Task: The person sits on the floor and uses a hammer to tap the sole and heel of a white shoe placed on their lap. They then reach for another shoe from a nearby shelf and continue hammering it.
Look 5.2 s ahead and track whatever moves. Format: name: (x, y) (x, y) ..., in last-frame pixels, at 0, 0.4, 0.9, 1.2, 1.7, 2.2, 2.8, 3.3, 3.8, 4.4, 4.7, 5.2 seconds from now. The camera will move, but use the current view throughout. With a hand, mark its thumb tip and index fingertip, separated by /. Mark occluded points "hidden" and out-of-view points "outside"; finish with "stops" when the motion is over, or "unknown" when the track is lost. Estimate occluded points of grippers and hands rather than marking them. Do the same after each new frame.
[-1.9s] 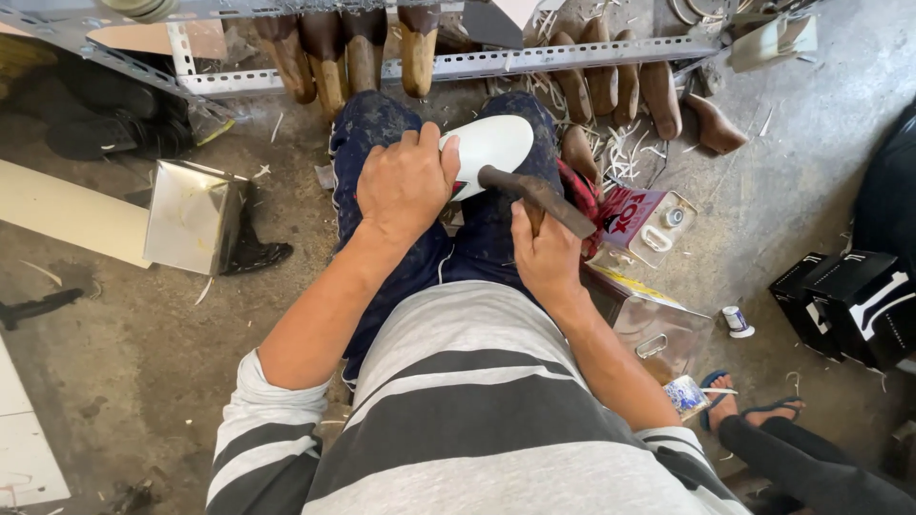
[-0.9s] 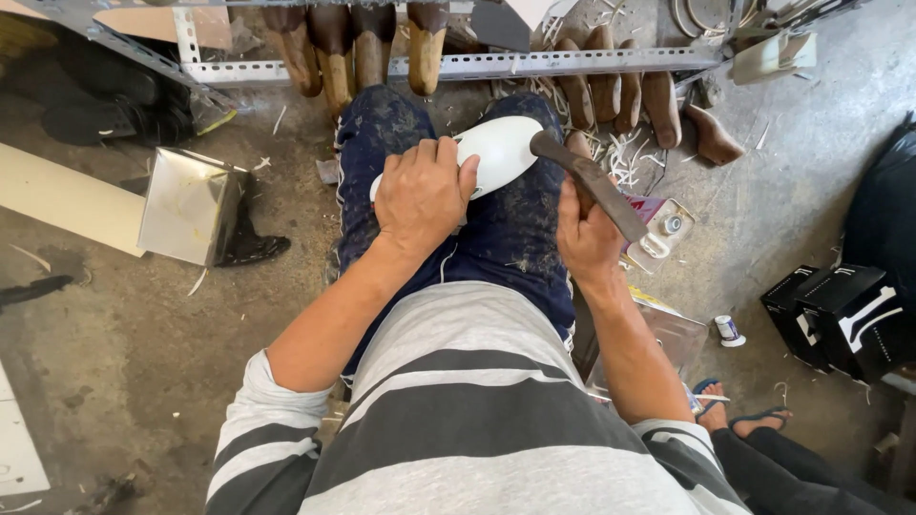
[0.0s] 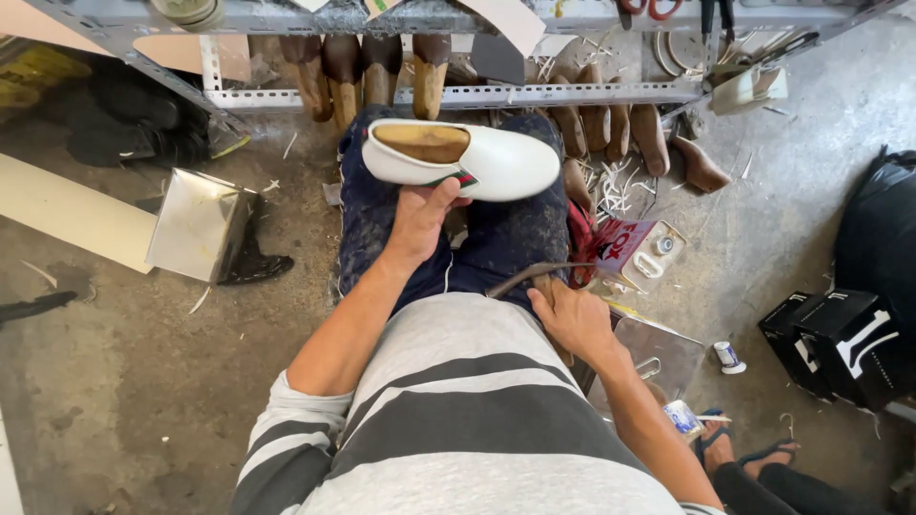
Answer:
white loafer with red-green stripe on a wooden last: (461, 160) (454, 184) (451, 180) (452, 178) (438, 173) (433, 174) (442, 173) (464, 176) (469, 179) (495, 171) (509, 170) (468, 179)
cobbler's hammer with wooden handle: (542, 276) (558, 265) (559, 251) (561, 251) (559, 251) (559, 251) (558, 250) (559, 250) (558, 249) (552, 257) (554, 258) (626, 209)
left hand: (459, 174)/(462, 163) (414, 138)/(472, 130) (409, 138)/(467, 134) (407, 133)/(466, 132) (395, 138)/(449, 135) (392, 141)/(446, 139) (397, 130)/(442, 131) (423, 139)/(453, 130) (429, 142)/(460, 133) (512, 193)/(474, 121) (525, 211)/(497, 126) (514, 202)/(502, 138)
right hand: (530, 294)/(559, 305) (550, 279)/(567, 294) (552, 262)/(568, 279) (553, 262)/(569, 280) (553, 260)/(571, 281) (552, 260)/(571, 282) (553, 259)/(572, 281) (553, 260)/(571, 281) (551, 260)/(568, 280) (541, 270)/(565, 288) (541, 271)/(567, 290) (612, 228)/(620, 212)

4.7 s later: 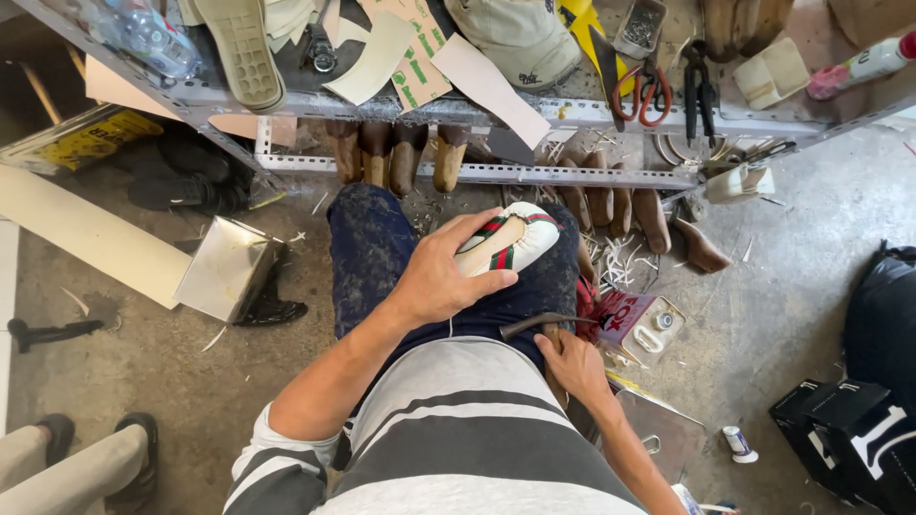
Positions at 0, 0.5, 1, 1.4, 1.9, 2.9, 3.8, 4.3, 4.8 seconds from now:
white loafer with red-green stripe on a wooden last: (504, 246) (473, 248) (462, 251) (463, 256) (459, 239) (470, 245) (476, 245) stops
cobbler's hammer with wooden handle: (550, 325) (610, 286) (582, 271) (556, 252) (604, 258) (566, 249) (618, 234) (605, 249) (629, 227)
left hand: (515, 282)/(496, 210) (513, 272)/(505, 215) (507, 269)/(495, 221) (506, 271)/(498, 221) (508, 257)/(488, 208) (523, 257)/(496, 217) (533, 257)/(509, 205) (544, 254)/(512, 191) (538, 252)/(503, 188)
right hand: (536, 336)/(561, 357) (597, 302)/(605, 288) (566, 269)/(564, 269) (540, 256)/(543, 228) (581, 261)/(576, 283) (541, 258)/(555, 236) (605, 244)/(594, 257) (579, 246)/(575, 238) (616, 237)/(603, 249)

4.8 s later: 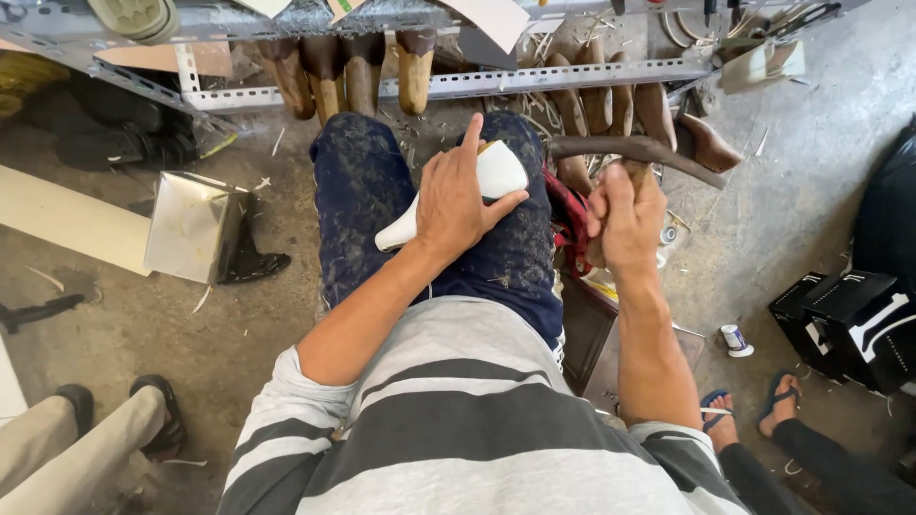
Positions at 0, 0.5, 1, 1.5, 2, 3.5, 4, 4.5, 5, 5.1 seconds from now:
white loafer with red-green stripe on a wooden last: (458, 193) (474, 207) (462, 215) (446, 210) (433, 208) (451, 252) (424, 208) (424, 207) (423, 222) (424, 224)
cobbler's hammer with wooden handle: (633, 153) (611, 194) (558, 233) (561, 221) (560, 207) (569, 213) (592, 204) (591, 125) (608, 173) (600, 183)
left hand: (525, 191)/(476, 116) (498, 246)/(496, 172) (493, 246)/(449, 147) (479, 244)/(430, 144) (463, 244)/(409, 144) (499, 284)/(466, 202) (470, 220)/(470, 169) (471, 222)/(471, 170) (468, 252)/(466, 220) (467, 249)/(462, 220)
right hand: (617, 168)/(601, 183) (587, 202)/(583, 246) (530, 237)/(549, 238) (531, 234)/(559, 272) (541, 218)/(532, 234) (558, 224)/(549, 234) (570, 217)/(570, 235) (566, 155)/(584, 177) (589, 191)/(596, 233) (578, 201)/(583, 242)

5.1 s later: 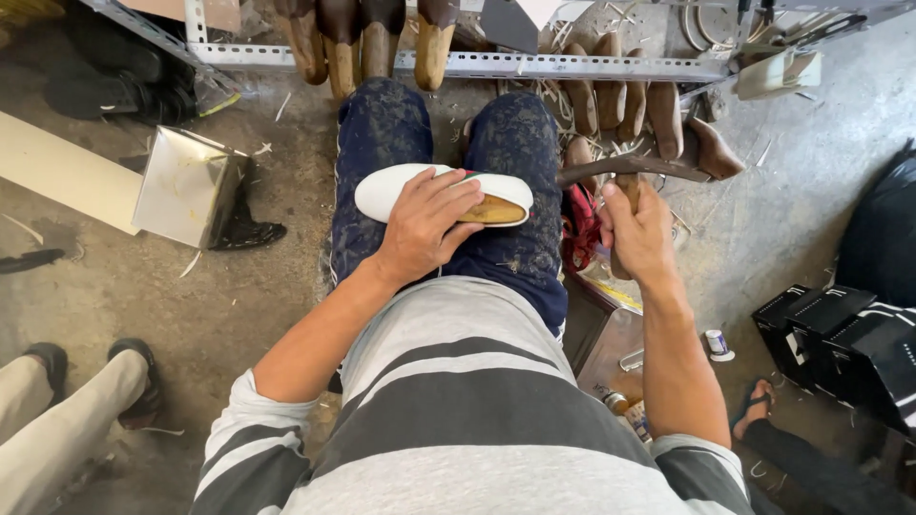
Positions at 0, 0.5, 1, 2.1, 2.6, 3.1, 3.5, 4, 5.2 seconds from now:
white loafer with red-green stripe on a wooden last: (444, 196) (451, 174) (444, 155) (465, 163) (457, 172) (461, 156) (465, 154) (463, 156) (429, 145)
cobbler's hammer with wooden handle: (628, 169) (595, 210) (634, 215) (620, 168) (542, 120) (558, 153) (540, 216) (590, 151) (546, 281)
left hand: (485, 225)/(484, 195) (501, 189)/(494, 158) (428, 147)/(411, 115) (485, 190)/(469, 151) (483, 192)/(467, 161) (481, 169)/(462, 137) (477, 158)/(459, 127) (482, 161)/(462, 131) (400, 136)/(438, 96)
right hand: (604, 186)/(604, 227) (574, 205)/(570, 191) (614, 216)/(599, 243) (594, 175)/(579, 198) (522, 142)/(558, 152) (535, 169)/(554, 180) (519, 212)/(532, 228) (562, 158)/(576, 158) (529, 298)/(560, 311)

